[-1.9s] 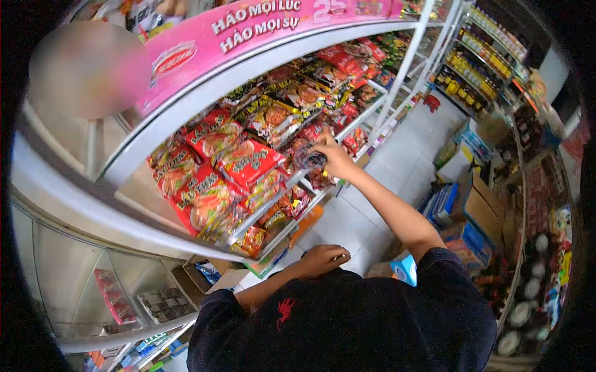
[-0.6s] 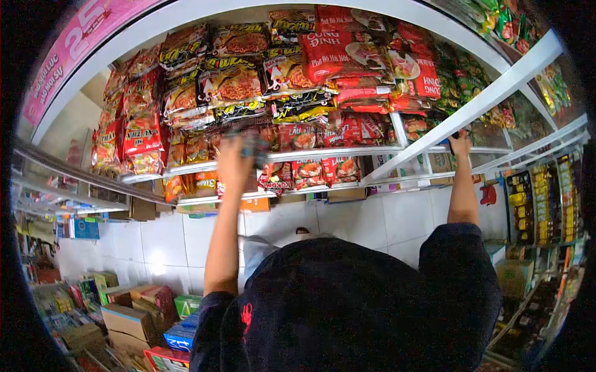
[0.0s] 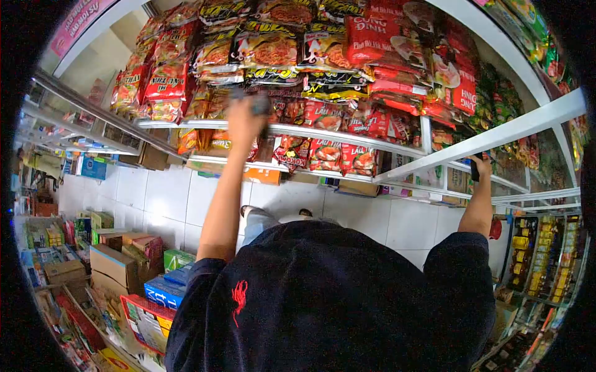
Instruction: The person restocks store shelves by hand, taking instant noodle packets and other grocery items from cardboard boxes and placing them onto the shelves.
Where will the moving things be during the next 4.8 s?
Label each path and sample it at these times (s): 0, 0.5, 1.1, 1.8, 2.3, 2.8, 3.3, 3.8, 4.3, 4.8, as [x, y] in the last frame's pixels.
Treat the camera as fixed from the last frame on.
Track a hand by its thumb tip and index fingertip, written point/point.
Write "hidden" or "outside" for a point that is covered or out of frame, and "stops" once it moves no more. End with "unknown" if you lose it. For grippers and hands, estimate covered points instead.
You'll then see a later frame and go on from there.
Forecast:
grey cleaning cloth: [256, 105] [293, 108] [282, 109] [294, 114] [295, 112] [276, 107] [324, 120] [395, 121] [382, 121] [386, 122]
left hand: [260, 116]/[252, 101] [304, 123]/[289, 105] [279, 121]/[270, 102] [294, 127]/[286, 106] [296, 123]/[285, 100] [280, 118]/[264, 97] [328, 134]/[315, 111] [310, 137]/[300, 113] [307, 144]/[302, 115] [303, 145]/[300, 115]
right hand: [467, 155]/[484, 155] [468, 155]/[484, 153] [481, 154]/[480, 159] [482, 155]/[478, 156] [479, 153]/[478, 154] [470, 137]/[474, 134] [412, 179]/[406, 172] [391, 135]/[399, 128] [378, 132]/[387, 124] [384, 135]/[394, 128]

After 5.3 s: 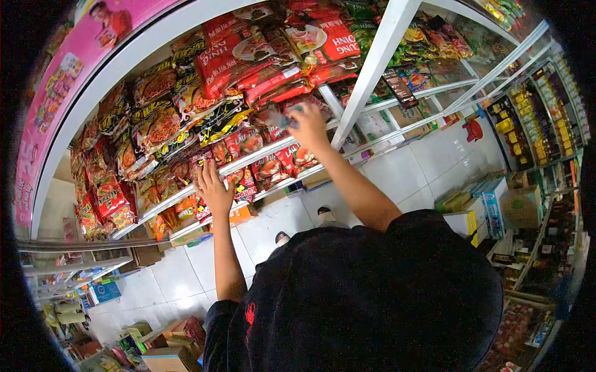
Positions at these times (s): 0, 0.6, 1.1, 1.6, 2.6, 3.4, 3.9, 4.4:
grey cleaning cloth: [279, 119] [258, 141] [251, 146] [251, 146] [275, 129] [277, 129] [294, 117] [304, 109]
right hand: [289, 128]/[290, 115] [264, 147]/[259, 137] [255, 153]/[253, 142] [256, 155]/[252, 144] [280, 138]/[276, 113] [285, 138]/[278, 126] [289, 124]/[289, 115] [299, 117]/[300, 108]

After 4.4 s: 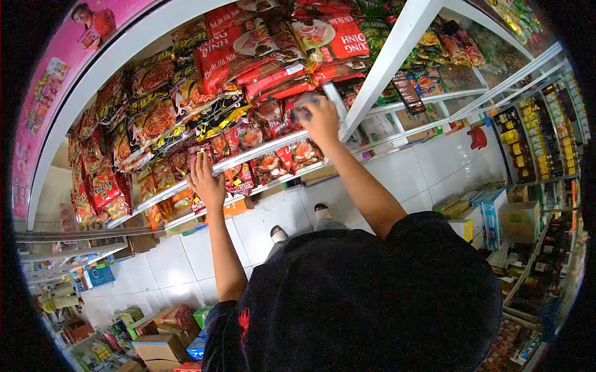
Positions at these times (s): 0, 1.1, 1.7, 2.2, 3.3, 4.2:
grey cleaning cloth: [305, 108] [254, 137] [270, 131] [259, 135] [201, 156] [290, 113]
right hand: [300, 116]/[302, 107] [255, 148]/[251, 137] [271, 140]/[267, 130] [269, 135]/[268, 117] [348, 131]/[363, 112] [290, 128]/[292, 115]

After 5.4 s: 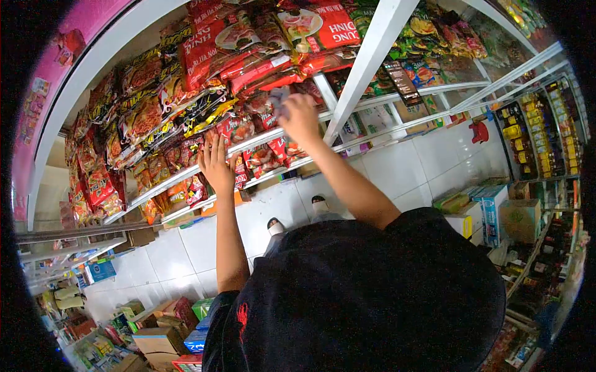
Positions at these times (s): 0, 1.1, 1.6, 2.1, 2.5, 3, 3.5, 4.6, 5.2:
grey cleaning cloth: [280, 102] [254, 120] [258, 121] [232, 124] [240, 134] [256, 120] [299, 88] [226, 134] [200, 149]
left hand: [238, 151]/[221, 135] [238, 151]/[221, 136] [237, 151]/[221, 137] [236, 153]/[220, 139] [237, 152]/[221, 137] [236, 153]/[220, 137] [236, 153]/[219, 138] [254, 151]/[241, 130] [209, 157]/[195, 144]
right hand: [281, 115]/[285, 104] [262, 135]/[262, 121] [274, 128]/[264, 123] [257, 120]/[240, 116] [251, 146]/[255, 140] [266, 126]/[262, 113] [305, 94]/[309, 81] [246, 127]/[239, 115] [374, 81]/[388, 75]

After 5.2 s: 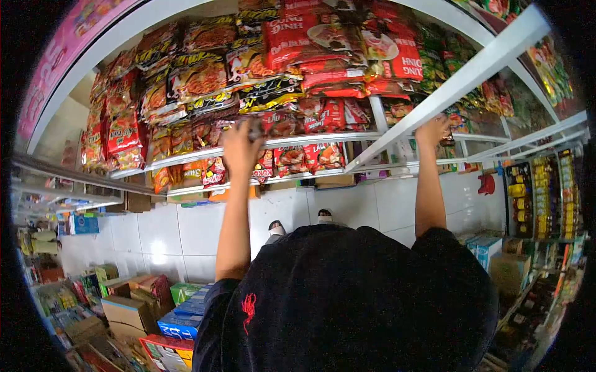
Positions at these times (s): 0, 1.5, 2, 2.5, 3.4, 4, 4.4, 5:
grey cleaning cloth: [251, 130] [237, 133] [207, 137] [193, 136] [209, 128] [238, 127] [220, 130] [288, 127]
left hand: [257, 140]/[248, 123] [241, 138]/[232, 121] [214, 142]/[202, 129] [203, 138]/[190, 128] [214, 135]/[203, 122] [250, 132]/[239, 117] [228, 135]/[220, 122] [291, 135]/[283, 118]
right hand: [420, 116]/[433, 114] [419, 114]/[426, 106] [444, 113]/[445, 117] [450, 108]/[449, 112] [330, 153]/[330, 132] [332, 156]/[329, 132] [427, 145]/[432, 137] [429, 149]/[432, 140]

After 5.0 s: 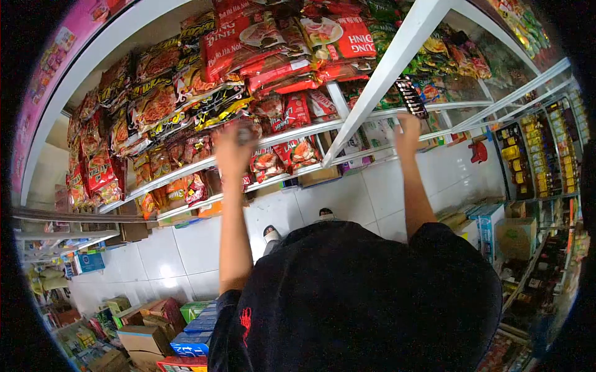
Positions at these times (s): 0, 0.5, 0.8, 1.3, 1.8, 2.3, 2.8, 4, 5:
grey cleaning cloth: [244, 134] [262, 131] [205, 145] [253, 133] [311, 106] [307, 112] [275, 123] [301, 110] [203, 149]
left hand: [249, 141]/[237, 126] [264, 138]/[255, 124] [216, 147]/[202, 138] [264, 133]/[248, 123] [251, 146]/[234, 130] [244, 160]/[237, 135] [242, 159]/[238, 135] [255, 155]/[236, 128] [208, 152]/[194, 143]
right hand: [399, 126]/[399, 116] [349, 138]/[363, 117] [388, 127]/[397, 108] [406, 118]/[410, 111] [309, 119]/[310, 106] [303, 121]/[306, 107] [274, 134]/[273, 121] [301, 122]/[300, 104] [411, 89]/[412, 90]

